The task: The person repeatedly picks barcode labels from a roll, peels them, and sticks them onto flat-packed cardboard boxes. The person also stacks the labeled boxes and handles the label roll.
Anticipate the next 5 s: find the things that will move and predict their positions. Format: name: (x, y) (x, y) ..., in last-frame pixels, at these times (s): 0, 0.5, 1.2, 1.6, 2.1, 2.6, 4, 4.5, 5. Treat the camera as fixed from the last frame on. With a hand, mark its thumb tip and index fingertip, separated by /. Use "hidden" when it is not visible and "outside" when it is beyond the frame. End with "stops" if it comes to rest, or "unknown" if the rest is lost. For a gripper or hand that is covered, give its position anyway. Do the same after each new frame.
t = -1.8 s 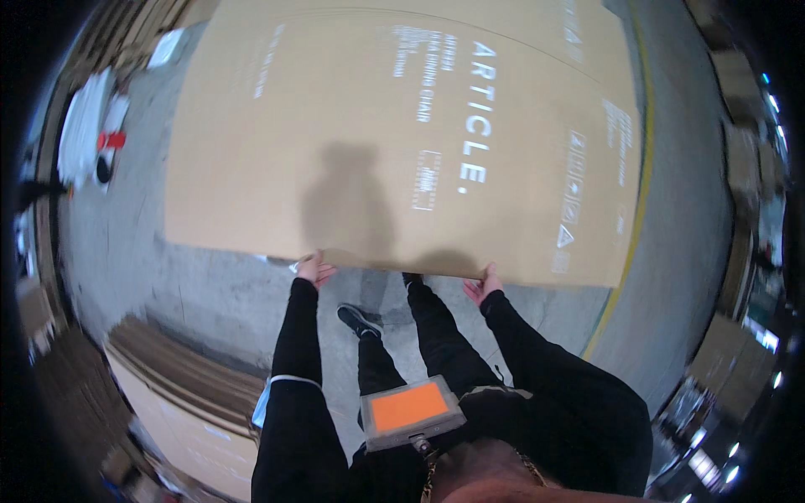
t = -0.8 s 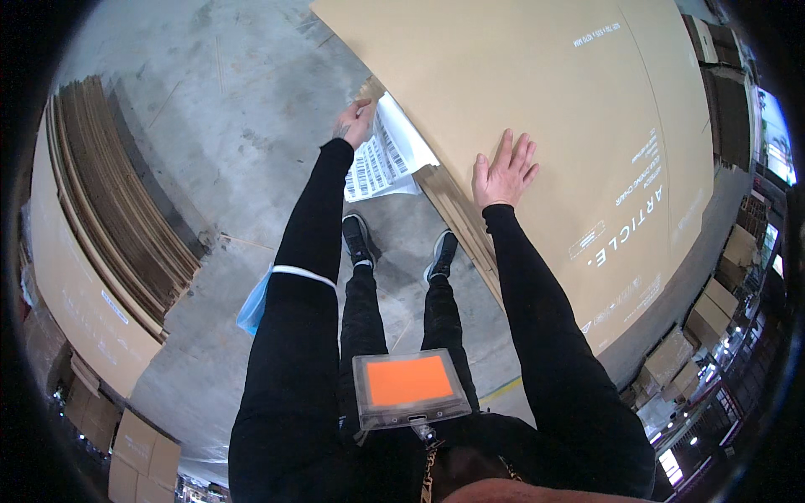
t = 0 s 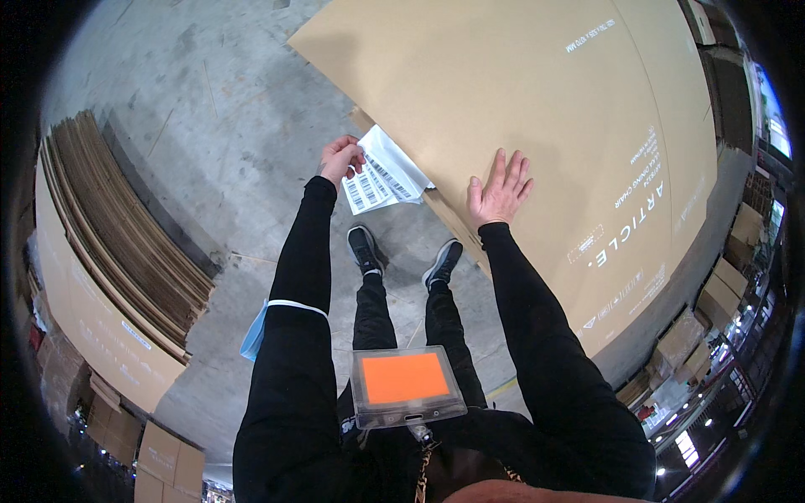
white barcode label: (385, 177) (384, 177) (348, 276) (389, 321) (595, 393) (610, 403) (643, 476) (625, 386) (609, 337)
left hand: (362, 143)/(362, 148) (362, 146)/(364, 143) (325, 289)/(319, 272) (365, 332)/(367, 309) (576, 385)/(565, 371) (655, 426)/(661, 404) (665, 494)/(667, 496) (652, 374)/(653, 367) (620, 325)/(624, 317)

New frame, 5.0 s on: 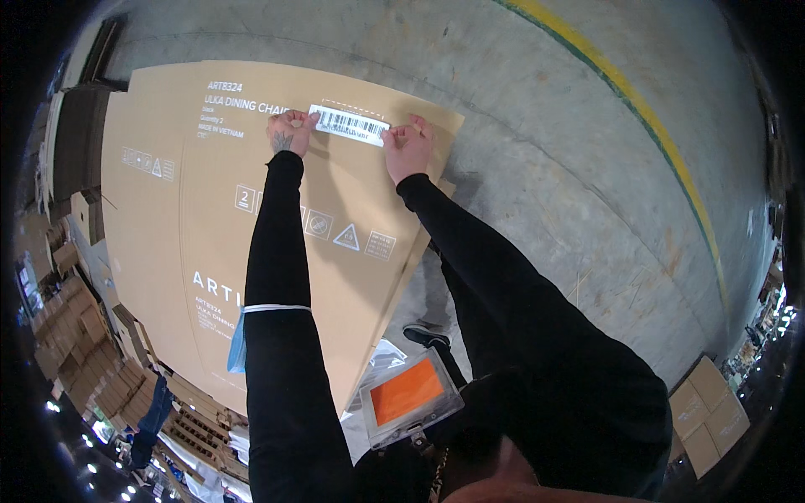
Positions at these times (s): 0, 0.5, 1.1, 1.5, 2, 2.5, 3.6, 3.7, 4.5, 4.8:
left hand: (317, 114)/(303, 120) (325, 113)/(311, 119) (324, 118)/(310, 121) (323, 114)/(311, 118) (324, 115)/(311, 119) (325, 115)/(312, 115) (349, 123)/(315, 99) (371, 133)/(336, 105) (400, 363)/(402, 367) (389, 402)/(392, 400)
right hand: (381, 133)/(391, 137) (380, 133)/(386, 135) (378, 135)/(383, 139) (378, 132)/(382, 134) (378, 131)/(383, 134) (378, 132)/(389, 133) (393, 131)/(401, 130) (396, 133)/(403, 132) (356, 283)/(356, 277) (337, 385)/(324, 381)

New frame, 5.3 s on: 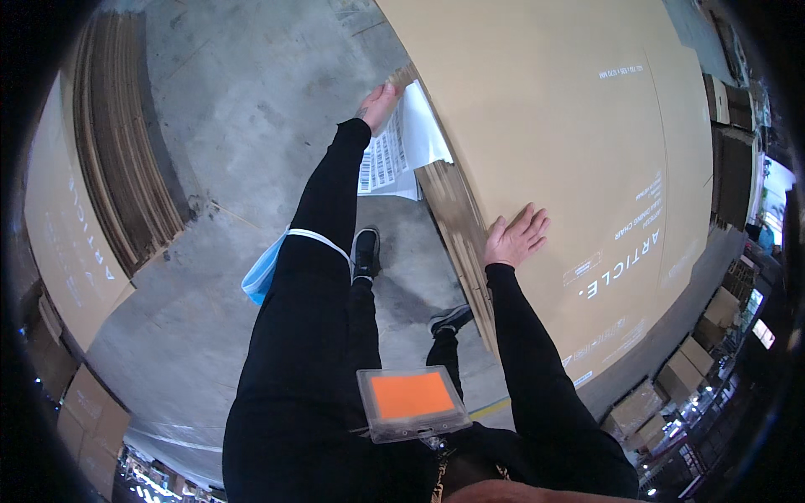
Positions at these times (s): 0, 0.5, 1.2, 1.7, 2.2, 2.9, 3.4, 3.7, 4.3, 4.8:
white barcode label: (391, 151) (378, 153) (379, 149) (380, 151) (359, 148) (428, 266) (593, 352) (625, 341) (620, 346) (617, 335)
left hand: (391, 82)/(396, 87) (375, 111)/(368, 116) (371, 107)/(367, 114) (371, 107)/(370, 113) (337, 146)/(335, 127) (398, 259)/(392, 224) (605, 333)/(631, 306) (651, 330)/(655, 309) (639, 330)/(644, 325) (647, 339)/(653, 341)
right hand: (501, 216)/(536, 202) (498, 217)/(534, 204) (496, 216)/(531, 204) (496, 215)/(531, 204) (496, 215)/(531, 204) (491, 235)/(525, 209) (574, 341)/(583, 336) (607, 350)/(609, 351) (621, 339)/(615, 328) (584, 319)/(589, 305)

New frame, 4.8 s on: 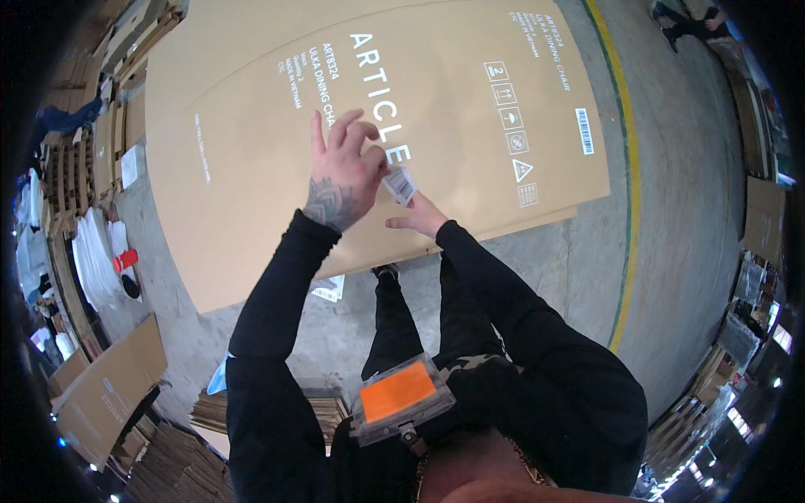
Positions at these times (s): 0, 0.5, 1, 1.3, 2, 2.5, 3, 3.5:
white barcode label: (400, 185) (373, 175) (364, 176) stops
left hand: (379, 171)/(377, 165) (358, 159)/(350, 155) (347, 153)/(340, 148) (352, 160)/(345, 154) (354, 160)/(350, 154) (355, 161)/(350, 154) (354, 161)/(350, 153) (352, 155)/(335, 126)
right hand: (381, 220)/(391, 188) (390, 204)/(394, 192) (377, 203)/(379, 206) (371, 204)/(373, 211) (374, 203)/(377, 212) (374, 202)/(377, 212) (373, 204)/(380, 214) (379, 201)/(386, 220)

